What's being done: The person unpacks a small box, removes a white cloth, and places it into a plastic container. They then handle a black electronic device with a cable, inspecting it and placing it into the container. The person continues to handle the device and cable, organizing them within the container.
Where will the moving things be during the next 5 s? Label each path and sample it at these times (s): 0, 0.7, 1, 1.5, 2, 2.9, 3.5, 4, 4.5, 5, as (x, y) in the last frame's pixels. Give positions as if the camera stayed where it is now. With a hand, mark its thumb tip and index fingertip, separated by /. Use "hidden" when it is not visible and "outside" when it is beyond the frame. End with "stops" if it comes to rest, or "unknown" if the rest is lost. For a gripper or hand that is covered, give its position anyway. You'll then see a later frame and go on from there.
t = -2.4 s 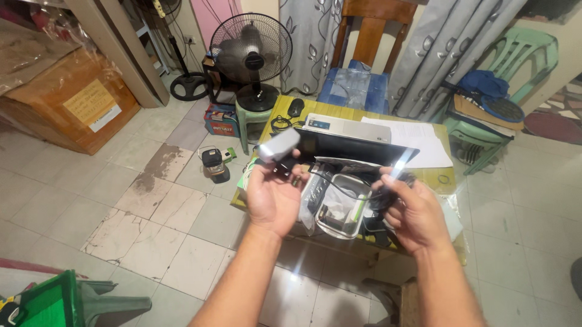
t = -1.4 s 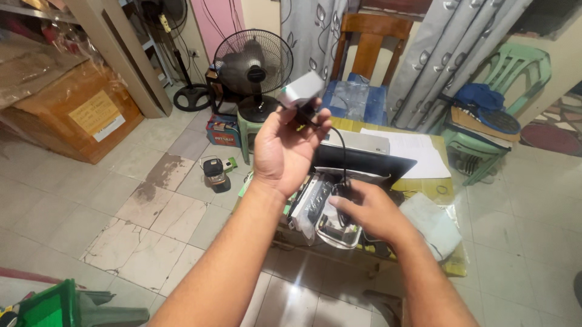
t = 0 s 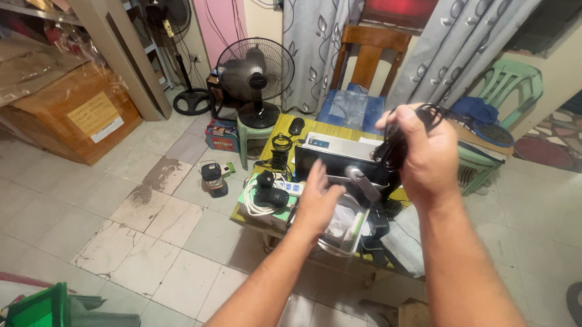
silver and black webcam with black USB cable: (364, 184) (364, 223) (335, 222) (341, 223) (341, 221) (326, 233) (321, 234) (323, 234) (313, 240) (310, 241)
left hand: (343, 182)/(321, 155) (388, 178)/(390, 165) (392, 193)/(388, 166) (379, 186)/(386, 181) (371, 160)/(373, 179) (346, 167)/(368, 184) (353, 179)/(355, 188) (359, 184)/(355, 190) (352, 193)/(350, 175) (339, 189)/(342, 156)
right hand: (405, 110)/(394, 119) (399, 136)/(394, 145) (383, 142)/(382, 150) (398, 138)/(394, 150) (401, 145)/(392, 142) (399, 163)/(398, 154) (432, 154)/(420, 152) (421, 155)/(410, 151) (405, 163)/(394, 160) (348, 200)/(339, 189)

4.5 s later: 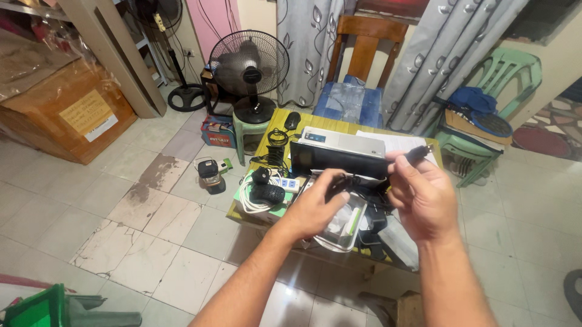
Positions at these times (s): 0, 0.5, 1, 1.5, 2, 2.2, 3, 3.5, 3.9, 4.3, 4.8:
silver and black webcam with black USB cable: (311, 242) (307, 243) (304, 250) (311, 246) (315, 249) (326, 247) (313, 247) (307, 240) (323, 233) (320, 237) (312, 246)
left hand: (349, 193)/(348, 174) (337, 189)/(339, 155) (348, 191)/(349, 183) (350, 194)/(348, 200) (322, 162)/(353, 177) (321, 168)/(345, 168) (335, 172)/(350, 173) (347, 180)/(348, 171) (338, 211)/(338, 213) (339, 201)/(345, 181) (350, 193)/(351, 209)
right hand: (403, 161)/(392, 158) (346, 200)/(337, 189) (373, 170)/(363, 167) (381, 168)/(371, 168) (371, 183)/(355, 189) (361, 192)/(349, 193) (346, 202)/(339, 192) (346, 194)/(344, 188) (368, 173)/(368, 172) (375, 172)/(373, 170) (375, 175)/(374, 175)

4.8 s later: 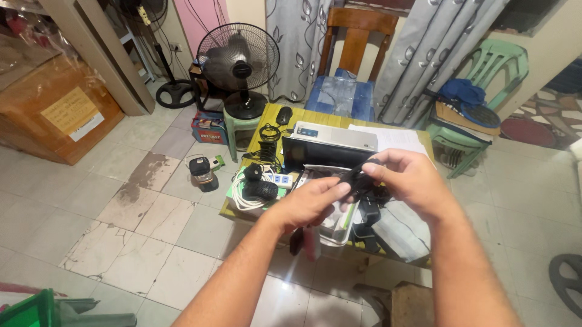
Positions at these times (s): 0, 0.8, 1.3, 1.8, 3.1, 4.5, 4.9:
silver and black webcam with black USB cable: (306, 242) (329, 242) (325, 240) (327, 204) (309, 185) (319, 239) (328, 245)
left hand: (344, 187)/(345, 203) (350, 199)/(357, 206) (373, 206)/(370, 186) (344, 138)/(339, 154) (303, 150)/(306, 158) (359, 199)/(354, 209) (366, 202)/(371, 205)
right hand: (368, 168)/(367, 168) (370, 167)/(367, 175) (358, 170)/(358, 170) (362, 183)/(350, 181) (307, 216)/(317, 196) (365, 174)/(362, 184) (361, 174)/(362, 186)

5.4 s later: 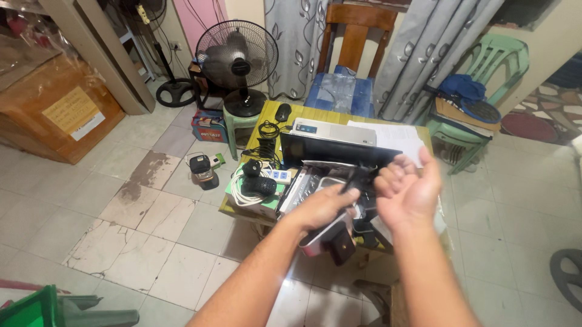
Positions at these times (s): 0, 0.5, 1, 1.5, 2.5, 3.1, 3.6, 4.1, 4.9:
silver and black webcam with black USB cable: (328, 238) (323, 241) (308, 223) (305, 222) (308, 224) (311, 222) (311, 221) (305, 226) (316, 220)
left hand: (356, 192)/(360, 197) (354, 188)/(354, 207) (322, 168)/(328, 183) (310, 153)/(324, 189) (331, 169)/(338, 179) (333, 165)/(342, 171) (331, 152)/(341, 169) (339, 158)/(350, 178) (339, 161)/(347, 169)
right hand: (425, 148)/(403, 161) (401, 152)/(382, 167) (342, 173)/(344, 168) (345, 166)/(347, 164) (339, 173)/(343, 170) (343, 165)/(346, 168) (342, 166)/(345, 162) (358, 175)/(349, 147) (350, 164)/(348, 161)

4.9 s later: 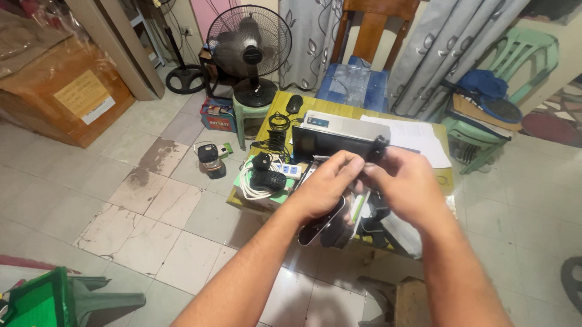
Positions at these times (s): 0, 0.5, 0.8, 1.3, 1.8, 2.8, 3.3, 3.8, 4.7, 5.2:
silver and black webcam with black USB cable: (327, 224) (331, 216) (330, 220) (335, 228) (334, 229) (345, 231) (340, 235) (343, 235) (341, 238) (340, 240)
left hand: (355, 163)/(362, 172) (340, 146)/(353, 165) (342, 151)/(354, 168) (356, 163)/(363, 173) (364, 171)/(366, 179) (361, 166)/(369, 176) (365, 166)/(372, 172) (369, 165)/(369, 171) (365, 170)/(361, 176) (373, 170)/(376, 172)
right hand: (366, 167)/(364, 163) (369, 170)/(369, 146) (372, 165)/(373, 159) (373, 163)/(374, 161) (371, 163)/(374, 160) (372, 177)/(371, 166) (373, 181)/(374, 172) (393, 172)/(381, 180) (378, 183)/(385, 181) (391, 176)/(378, 186)

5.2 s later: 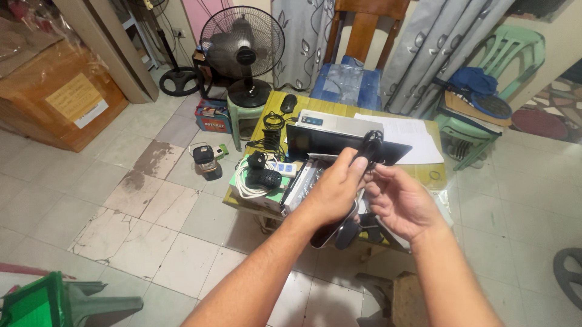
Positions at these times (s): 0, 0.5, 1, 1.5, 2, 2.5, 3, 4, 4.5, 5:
silver and black webcam with black USB cable: (335, 230) (334, 230) (334, 226) (333, 227) (324, 226) (308, 225) (329, 198) (368, 191) (379, 191) (368, 195)
left hand: (364, 160)/(367, 163) (360, 165)/(358, 171) (359, 159)/(362, 162) (358, 164)/(362, 174) (354, 167)/(359, 181) (355, 181)/(356, 193) (314, 136)/(332, 143) (342, 193)/(362, 172) (355, 187)/(357, 168) (366, 216)/(364, 173)
right hand: (383, 167)/(370, 177) (368, 175)/(369, 176) (383, 167)/(371, 180) (369, 174)/(369, 174) (367, 182)/(364, 174) (368, 187)/(361, 177) (352, 193)/(337, 177) (377, 183)/(362, 172) (374, 189)/(384, 160) (379, 183)/(366, 177)

